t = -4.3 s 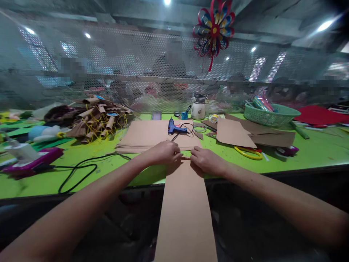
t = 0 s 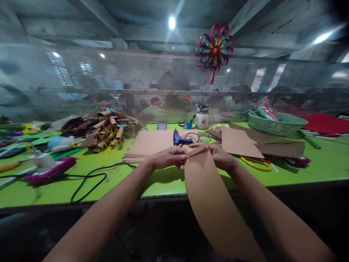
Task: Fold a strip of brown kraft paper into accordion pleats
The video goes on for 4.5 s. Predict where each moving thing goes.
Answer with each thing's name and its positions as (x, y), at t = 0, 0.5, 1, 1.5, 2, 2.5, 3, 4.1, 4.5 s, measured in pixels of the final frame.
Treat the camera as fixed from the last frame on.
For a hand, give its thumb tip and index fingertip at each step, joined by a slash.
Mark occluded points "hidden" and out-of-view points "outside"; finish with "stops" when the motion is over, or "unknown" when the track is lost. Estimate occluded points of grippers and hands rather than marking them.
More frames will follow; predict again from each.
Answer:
long brown kraft paper strip: (213, 198) (186, 200) (191, 210) (193, 215) (193, 216) (192, 219) (192, 220) (191, 211) (192, 205)
left hand: (187, 158)/(189, 161) (189, 160)/(190, 162) (185, 166)/(187, 166) (186, 168)/(188, 168) (185, 166)/(186, 169) (184, 166)/(182, 168) (183, 170)/(181, 173) (194, 165)/(187, 172) (189, 166)/(188, 170)
right hand: (199, 160)/(190, 149) (196, 162)/(195, 161) (191, 167)/(190, 167) (195, 168)/(195, 169) (198, 168)/(199, 169) (200, 170)/(199, 171) (201, 173)/(201, 175) (198, 165)/(197, 167) (196, 165)/(198, 172)

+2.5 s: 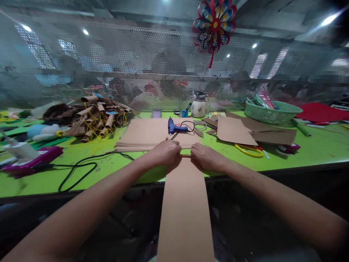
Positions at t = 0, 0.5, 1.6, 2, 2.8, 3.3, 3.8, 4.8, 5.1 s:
long brown kraft paper strip: (185, 202) (185, 204) (184, 196) (185, 191) (187, 190) (185, 191) (187, 192) (183, 190) (182, 191)
left hand: (178, 154)/(176, 156) (177, 158)/(175, 161) (188, 153)/(181, 160) (183, 154)/(182, 158) (179, 153)/(176, 158) (183, 152)/(179, 157) (180, 149)/(176, 154) stops
right hand: (194, 158)/(193, 159) (195, 160)/(195, 162) (192, 153)/(191, 155) (190, 153)/(192, 160) (188, 154)/(190, 159) (189, 152)/(191, 157) (195, 150)/(195, 153) (197, 148)/(201, 154) (198, 148)/(200, 155)

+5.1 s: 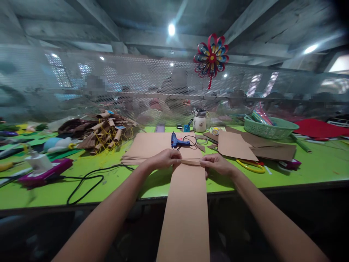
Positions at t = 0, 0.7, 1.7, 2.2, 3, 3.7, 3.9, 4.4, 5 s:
long brown kraft paper strip: (186, 207) (187, 203) (191, 215) (191, 217) (191, 219) (191, 225) (191, 225) (188, 214) (190, 213)
left hand: (184, 163)/(181, 165) (187, 166)/(191, 168) (182, 169)/(184, 170) (187, 169)/(188, 171) (181, 169)/(184, 172) (186, 175)/(183, 176) (183, 176)/(181, 178) (193, 163)/(181, 169) (193, 169)/(185, 173)
right hand: (201, 163)/(203, 169) (193, 168)/(188, 163) (190, 170)/(190, 170) (190, 170)/(190, 171) (195, 170)/(195, 172) (195, 175)/(196, 174) (195, 175)/(196, 175) (198, 171)/(200, 174) (192, 167)/(197, 174)

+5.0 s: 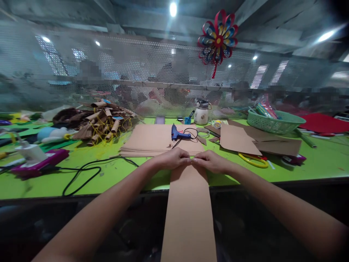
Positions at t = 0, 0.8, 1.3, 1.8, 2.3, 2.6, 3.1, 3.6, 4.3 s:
long brown kraft paper strip: (189, 206) (191, 202) (196, 192) (189, 194) (189, 196) (189, 195) (192, 197) (184, 197) (180, 198)
left hand: (193, 162)/(185, 166) (185, 162)/(183, 165) (188, 157)/(180, 164) (185, 155)/(184, 160) (191, 160)/(182, 165) (190, 161)/(186, 165) (193, 163)/(183, 167) (185, 160)/(182, 164) (182, 158)/(179, 160)
right hand: (193, 160)/(197, 168) (192, 162)/(193, 166) (196, 159)/(192, 161) (197, 157)/(198, 163) (192, 161)/(192, 165) (192, 161)/(193, 165) (191, 161)/(193, 167) (197, 161)/(200, 166) (196, 159)/(198, 164)

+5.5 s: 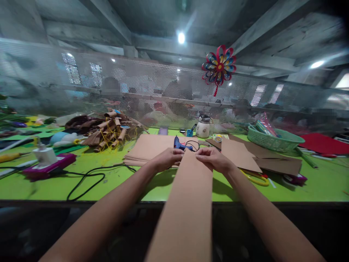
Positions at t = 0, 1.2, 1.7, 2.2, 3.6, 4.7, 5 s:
long brown kraft paper strip: (188, 198) (192, 222) (192, 225) (192, 227) (190, 215) (188, 210) (193, 212)
left hand: (189, 158)/(191, 161) (188, 177)/(188, 178) (185, 175)/(187, 179) (183, 175)/(181, 178) (193, 174)/(187, 179) (186, 171)/(184, 177) (184, 172)/(181, 177)
right hand: (196, 158)/(196, 159) (193, 177)/(194, 177) (197, 178)/(197, 179) (201, 180)/(201, 180) (201, 173)/(198, 168) (195, 173)/(193, 176) (193, 174)/(193, 177)

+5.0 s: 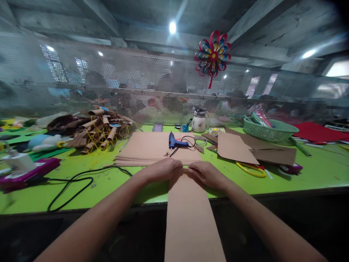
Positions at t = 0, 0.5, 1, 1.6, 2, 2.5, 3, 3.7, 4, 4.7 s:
long brown kraft paper strip: (190, 211) (186, 212) (184, 212) (180, 212) (180, 210) (175, 206) (174, 202) (171, 201) (174, 200) (184, 218)
left hand: (179, 170)/(176, 175) (185, 173)/(180, 174) (182, 167)/(179, 172) (178, 166)/(174, 170) (179, 167)/(173, 172) (178, 162)/(172, 167) (178, 160)/(177, 165) (184, 169)/(184, 176) unknown
right hand: (189, 171)/(190, 174) (188, 171)/(191, 178) (195, 169)/(198, 175) (194, 167)/(199, 175) (195, 167)/(201, 175) (194, 167)/(191, 168) (194, 166)/(192, 168) (187, 170)/(183, 167) (188, 161)/(188, 167) (188, 174)/(189, 175)

